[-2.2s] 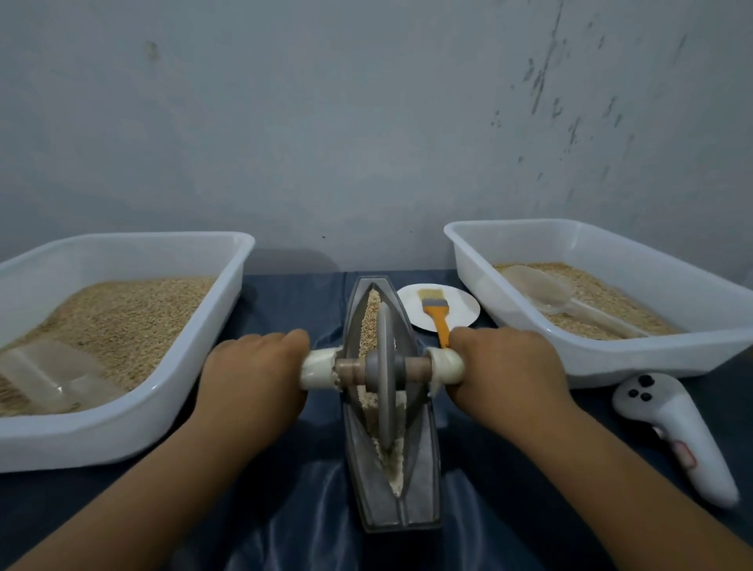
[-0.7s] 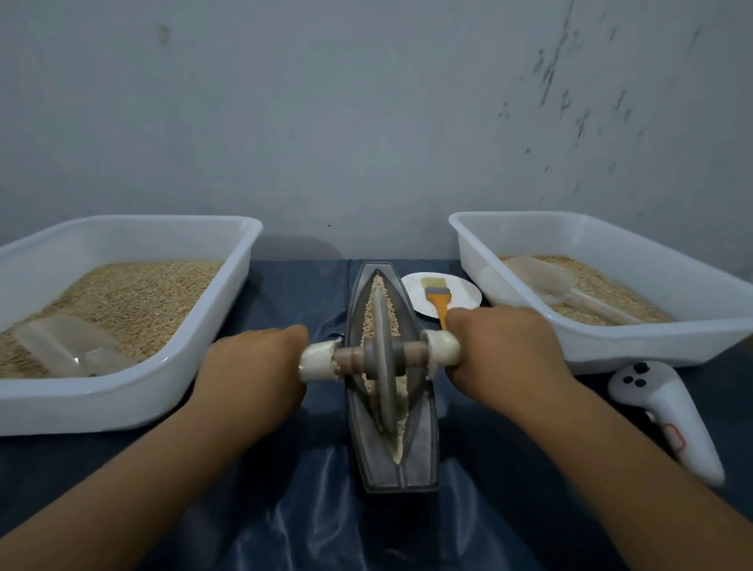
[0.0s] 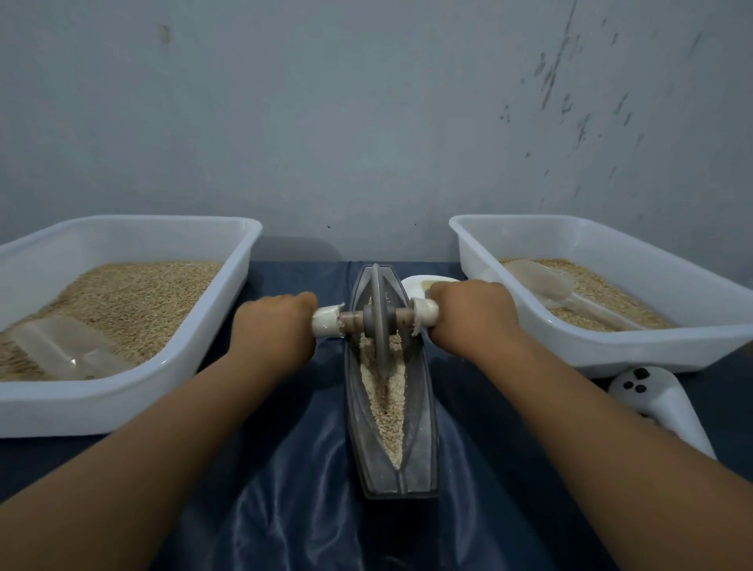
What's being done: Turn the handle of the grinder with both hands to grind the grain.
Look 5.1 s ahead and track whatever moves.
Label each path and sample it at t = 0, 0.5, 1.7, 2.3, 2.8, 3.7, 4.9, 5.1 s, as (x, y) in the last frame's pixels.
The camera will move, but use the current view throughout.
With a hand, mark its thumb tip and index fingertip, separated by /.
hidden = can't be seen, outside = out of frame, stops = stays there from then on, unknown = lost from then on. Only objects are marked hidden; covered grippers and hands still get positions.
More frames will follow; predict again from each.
metal grinding wheel with handles: (379, 320) (388, 343) (382, 309) (396, 363) (378, 319) (380, 314) (389, 337) (394, 370)
left hand: (313, 328)/(307, 322) (300, 345)/(298, 341) (313, 314)/(310, 307) (294, 366)/(292, 362) (310, 328)/(304, 321) (310, 320)/(307, 313) (308, 336)/(304, 333) (284, 388)/(284, 377)
right hand: (442, 320)/(440, 315) (451, 345)/(455, 340) (435, 313)/(437, 305) (452, 369)/(462, 359) (438, 318)/(436, 313) (437, 316)/(439, 309) (447, 342)/(449, 334) (455, 372)/(471, 362)

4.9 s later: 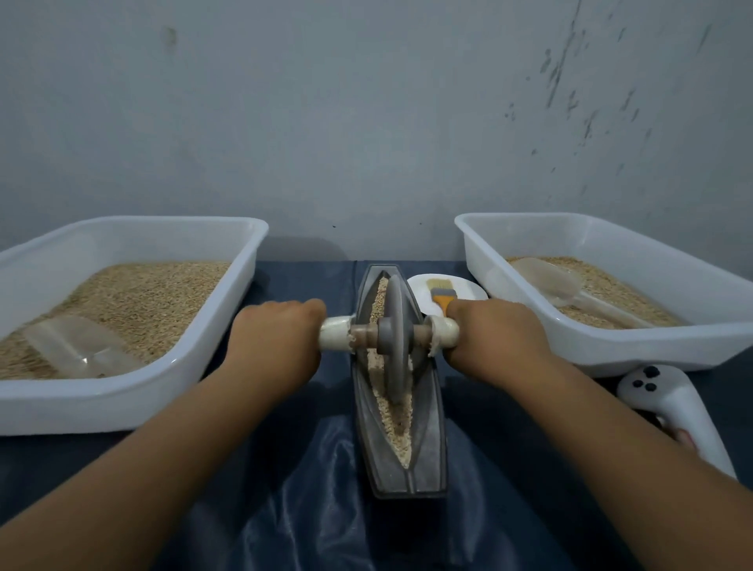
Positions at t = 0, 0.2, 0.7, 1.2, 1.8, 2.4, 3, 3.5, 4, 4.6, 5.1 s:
metal grinding wheel with handles: (395, 336) (401, 369) (392, 309) (399, 370) (389, 328) (396, 322) (397, 366) (386, 317) (398, 366) (389, 323) (399, 359)
left hand: (315, 335)/(311, 331) (292, 386)/(292, 375) (323, 311)/(319, 303) (288, 392)/(288, 379) (312, 334)/(311, 328) (320, 324)/(319, 316) (294, 385)/(294, 374) (315, 326)/(310, 320) (296, 381)/(297, 372) (315, 329)/(313, 322) (297, 372)/(298, 361)
right hand: (454, 341)/(456, 333) (463, 371)/(478, 361) (439, 315)/(435, 300) (465, 369)/(481, 360) (450, 330)/(445, 319) (447, 334)/(441, 316) (459, 366)/(470, 354) (444, 316)/(449, 312) (457, 367)/(470, 354) (441, 324)/(438, 311) (451, 367)/(461, 352)

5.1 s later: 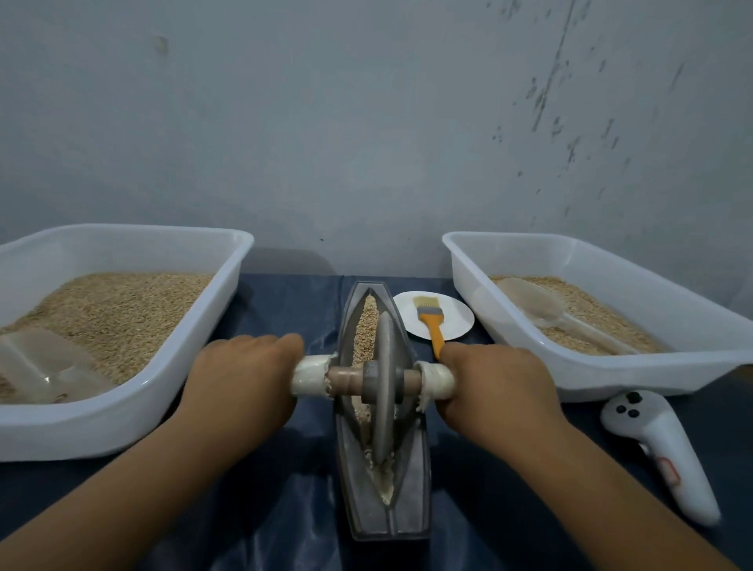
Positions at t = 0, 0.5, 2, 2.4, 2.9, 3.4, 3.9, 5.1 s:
metal grinding wheel with handles: (384, 381) (372, 318) (388, 395) (372, 316) (375, 365) (378, 342) (377, 347) (375, 369)
left hand: (276, 393)/(278, 383) (299, 320)/(299, 315) (265, 413)/(268, 396) (296, 324)/(297, 315) (279, 371)/(277, 366) (287, 344)/(286, 339) (280, 351)/(280, 348) (275, 377)/(271, 372)
right hand: (437, 390)/(446, 376) (423, 323)/(429, 316) (446, 404)/(461, 387) (425, 321)/(430, 314) (434, 366)/(436, 351) (434, 349)/(431, 336) (433, 348)/(431, 336) (444, 368)/(443, 355)

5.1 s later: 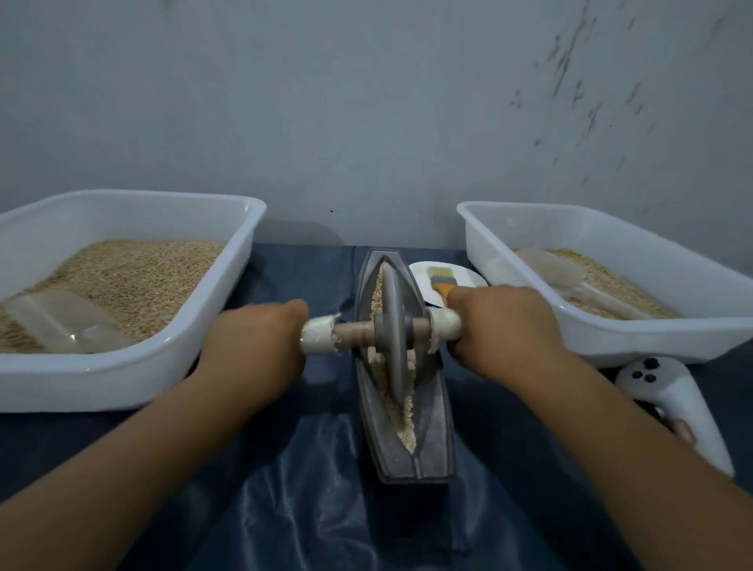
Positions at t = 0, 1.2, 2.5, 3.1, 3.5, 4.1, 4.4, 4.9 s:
metal grinding wheel with handles: (393, 332) (404, 347) (399, 349) (393, 300) (400, 349) (391, 297) (405, 354) (388, 276)
left hand: (294, 339)/(290, 333) (282, 350)/(284, 344) (276, 366)/(279, 354) (301, 302)/(302, 298) (281, 358)/(281, 351) (303, 298)/(304, 293) (269, 373)/(276, 359) (305, 280)/(309, 273)
right hand: (461, 332)/(461, 319) (461, 354)/(475, 339) (460, 349)/(476, 337) (447, 305)/(449, 298) (466, 350)/(482, 342) (445, 302)/(446, 291) (463, 362)/(477, 345) (443, 281)/(447, 276)

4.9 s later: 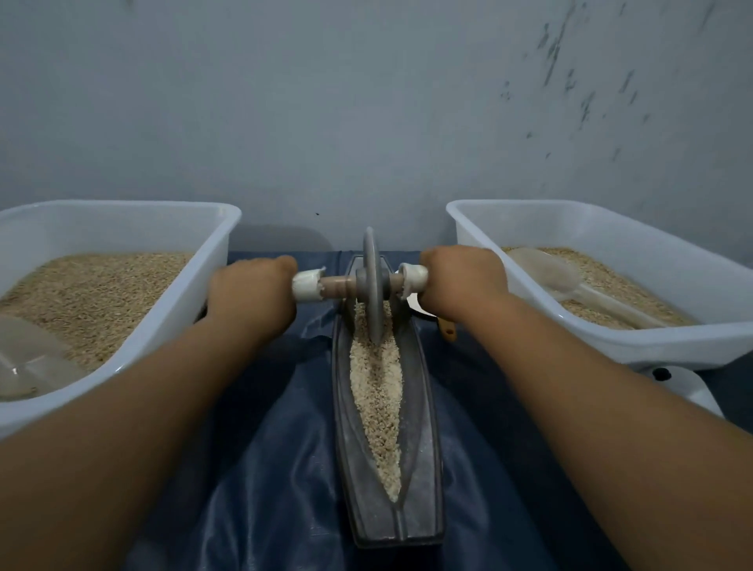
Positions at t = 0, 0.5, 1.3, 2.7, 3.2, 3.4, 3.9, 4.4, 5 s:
metal grinding wheel with handles: (372, 285) (387, 379) (378, 326) (382, 367) (370, 294) (379, 329) (378, 341) (385, 297) (386, 349)
left hand: (282, 293)/(285, 285) (239, 407)/(239, 396) (276, 335)/(273, 329) (249, 389)/(250, 381) (282, 306)/(283, 298) (271, 334)/(271, 332) (267, 347)/(266, 344) (286, 295)/(289, 289) (259, 352)/(258, 350)
right hand: (432, 289)/(436, 283) (457, 383)/(471, 365) (442, 330)/(441, 321) (458, 362)/(478, 359) (433, 293)/(435, 287) (441, 331)/(441, 321) (448, 340)/(445, 327) (434, 309)/(437, 302) (450, 352)/(459, 343)

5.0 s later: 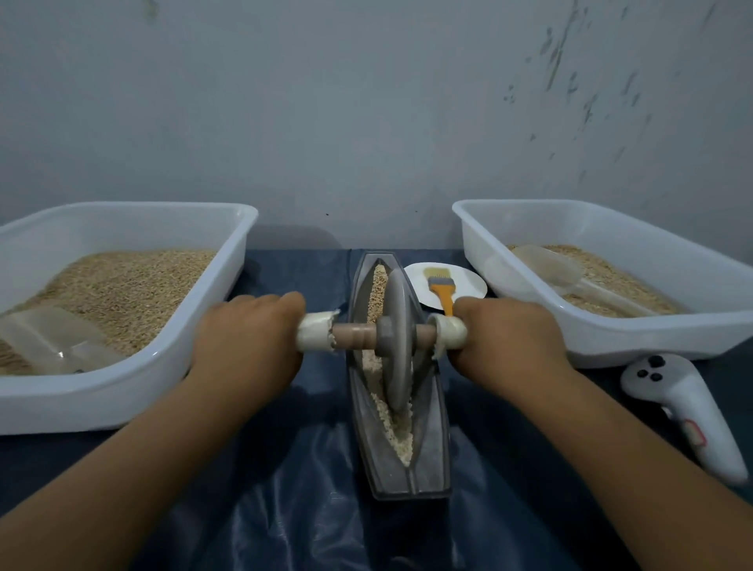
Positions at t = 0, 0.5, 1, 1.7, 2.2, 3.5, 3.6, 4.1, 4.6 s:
metal grinding wheel with handles: (397, 337) (384, 300) (391, 351) (387, 329) (391, 305) (393, 285) (392, 295) (396, 353) (390, 288)
left hand: (280, 340)/(281, 336) (297, 307)/(295, 302) (280, 371)/(277, 360) (287, 343)/(286, 337) (296, 308)/(296, 302) (307, 283)/(308, 274) (308, 293)/(307, 285) (274, 366)/(275, 358) (306, 285)/(306, 280)
right hand: (456, 341)/(465, 332) (442, 304)/(449, 299) (461, 345)/(476, 338) (453, 325)/(448, 313) (447, 314)/(448, 306) (435, 291)/(440, 284) (436, 299)/(439, 290) (456, 355)/(472, 343) (436, 294)/(445, 289)

